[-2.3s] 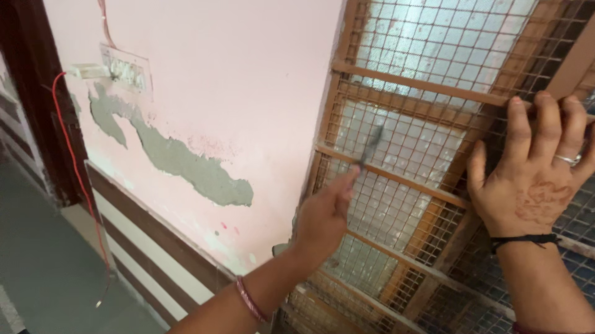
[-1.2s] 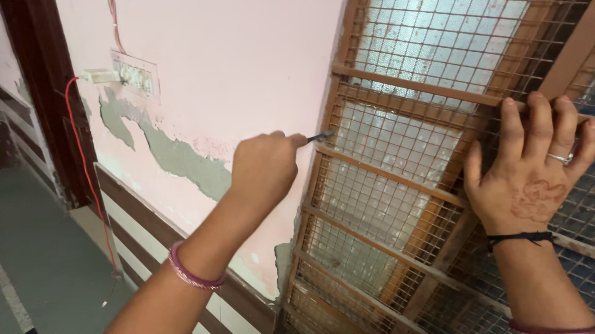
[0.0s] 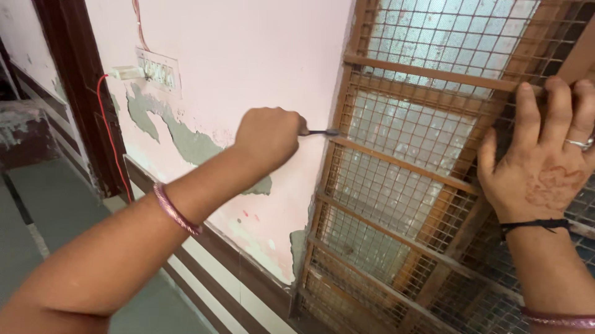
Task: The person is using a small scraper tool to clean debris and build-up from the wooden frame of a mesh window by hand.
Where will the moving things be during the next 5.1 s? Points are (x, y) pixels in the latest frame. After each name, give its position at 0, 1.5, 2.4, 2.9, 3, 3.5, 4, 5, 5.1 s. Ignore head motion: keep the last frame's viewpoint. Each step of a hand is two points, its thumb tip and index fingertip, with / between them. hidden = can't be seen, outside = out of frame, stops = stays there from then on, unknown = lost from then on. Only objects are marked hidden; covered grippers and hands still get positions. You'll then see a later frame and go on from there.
small pink and black toothbrush-like scraper: (307, 133) (323, 130) (328, 120) (319, 108) (312, 97) (340, 104) (320, 126) (385, 175) (438, 198)
left hand: (295, 136)/(305, 137) (312, 139)/(321, 140) (316, 116)/(323, 114) (317, 102)/(313, 97) (309, 93)/(306, 94) (326, 86)/(321, 93) (307, 122)/(314, 126) (375, 191)/(382, 181) (412, 215)/(426, 193)
right hand: (507, 149)/(529, 113) (429, 191)/(422, 158) (426, 190)/(424, 161) (425, 190)/(423, 162) (426, 191)/(423, 163) (425, 189)/(423, 162) (429, 189)/(425, 159) (453, 193)/(446, 150) (458, 193)/(452, 149)

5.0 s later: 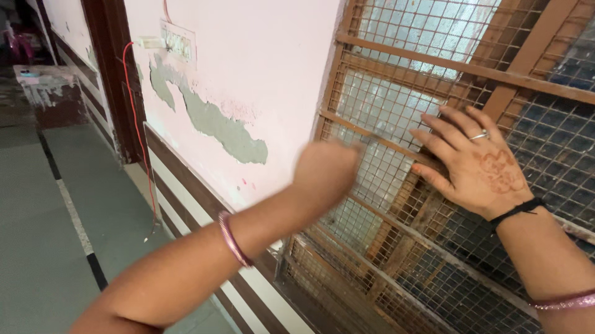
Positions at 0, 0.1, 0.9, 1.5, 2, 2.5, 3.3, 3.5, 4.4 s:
small pink and black toothbrush-like scraper: (358, 148) (402, 172) (422, 162) (427, 168) (417, 152) (397, 141) (361, 141) (348, 142) (419, 156)
left hand: (347, 162)/(355, 154) (376, 186)/(393, 167) (391, 184)/(411, 163) (380, 180)/(407, 161) (378, 157)/(403, 150) (356, 154)/(385, 139) (337, 155)/(360, 143) (326, 162)/(342, 143) (380, 177)/(399, 156)
right hand: (415, 167)/(414, 128) (419, 167)/(419, 126) (482, 150)/(466, 126) (496, 153)/(479, 146) (490, 155)/(478, 144) (447, 156)/(444, 121) (429, 169)/(442, 112) (427, 171)/(442, 113) (428, 169)/(457, 103)

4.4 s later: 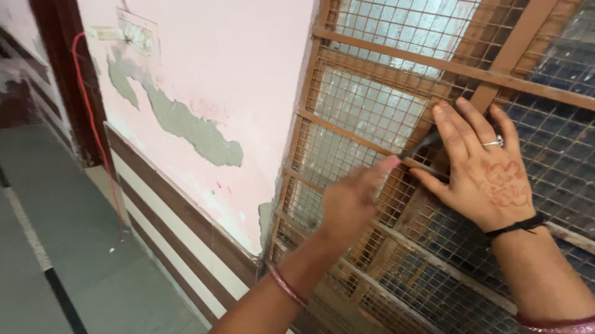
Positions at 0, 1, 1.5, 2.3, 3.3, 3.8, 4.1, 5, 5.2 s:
small pink and black toothbrush-like scraper: (401, 159) (393, 127) (368, 109) (376, 117) (403, 129) (420, 152) (367, 144) (338, 134) (375, 185)
left hand: (363, 181)/(381, 160) (364, 152)/(383, 135) (350, 134)/(359, 117) (349, 135)/(364, 122) (375, 135)/(397, 139) (396, 151)/(409, 155) (350, 139)/(353, 138) (315, 142)/(336, 133) (346, 180)/(371, 179)
right hand: (411, 173)/(438, 107) (443, 146)/(455, 101) (444, 145)/(455, 107) (446, 144)/(467, 108) (473, 142)/(484, 112) (477, 169)/(477, 145) (472, 171)/(478, 152) (479, 160)/(479, 158) (486, 156)/(484, 154)

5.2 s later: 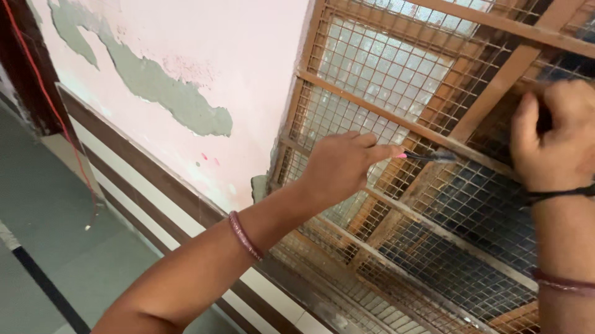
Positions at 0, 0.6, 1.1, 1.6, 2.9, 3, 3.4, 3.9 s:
small pink and black toothbrush-like scraper: (404, 155) (387, 149) (342, 145) (328, 143) (332, 118) (329, 118) (294, 106) (325, 114)
left hand: (369, 150)/(399, 148) (350, 151)/(372, 145) (311, 156)/(320, 143) (301, 156)/(310, 141) (315, 143)/(322, 117) (314, 143)/(318, 118) (298, 136)/(301, 112) (316, 142)/(323, 114)
right hand: (530, 117)/(528, 115) (541, 117)/(534, 110) (545, 116)/(540, 109) (539, 111)/(538, 111) (539, 106)/(540, 107) (538, 103)/(539, 106) (533, 105)/(533, 106) (537, 103)/(538, 107)

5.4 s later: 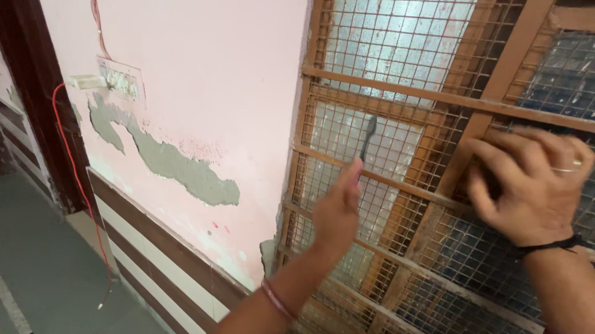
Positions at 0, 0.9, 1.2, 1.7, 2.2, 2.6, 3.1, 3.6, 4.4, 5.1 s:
small pink and black toothbrush-like scraper: (361, 161) (389, 158) (391, 195) (359, 165) (364, 156) (362, 174) (370, 204) (383, 219) (289, 171) (300, 196)
left hand: (357, 184)/(359, 162) (375, 182)/(383, 162) (367, 205)/(387, 195) (347, 159)/(361, 159) (341, 170)/(357, 159) (339, 183)/(356, 174) (337, 211)/(357, 203) (353, 230)/(367, 222) (293, 198)/(290, 173) (310, 218)/(305, 196)
right hand: (474, 166)/(478, 149) (426, 196)/(433, 138) (438, 184)/(440, 141) (465, 170)/(447, 149) (462, 173)/(444, 152) (463, 173)/(445, 157) (460, 176)/(447, 163) (460, 174)/(444, 162) (473, 175)/(454, 162) (483, 180)/(461, 165)

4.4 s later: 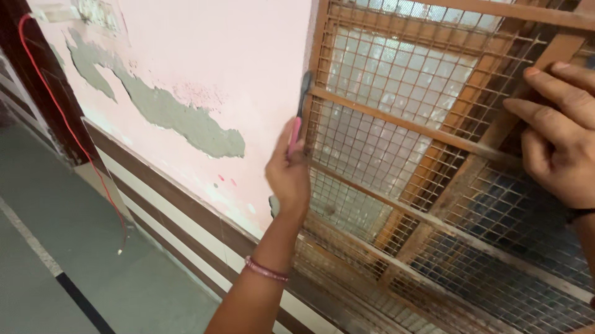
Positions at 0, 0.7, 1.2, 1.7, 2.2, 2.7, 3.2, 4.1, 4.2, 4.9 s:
small pink and black toothbrush-like scraper: (298, 118) (312, 148) (322, 160) (363, 173) (425, 186) (416, 181) (411, 187) (393, 212) (394, 212) (374, 179)
left hand: (304, 149)/(300, 120) (324, 172)/(318, 148) (331, 183)/(325, 159) (374, 197)/(366, 176) (409, 215)/(415, 186) (390, 204)/(411, 181) (393, 219)/(404, 189) (376, 241)/(389, 211) (381, 237)/(392, 210) (360, 200)/(371, 192)
right hand: (538, 117)/(515, 100) (549, 124)/(523, 104) (556, 130)/(529, 114) (463, 179)/(475, 144) (470, 208)/(478, 191) (461, 208)/(461, 190) (455, 210)/(452, 191) (456, 216)/(452, 200) stops

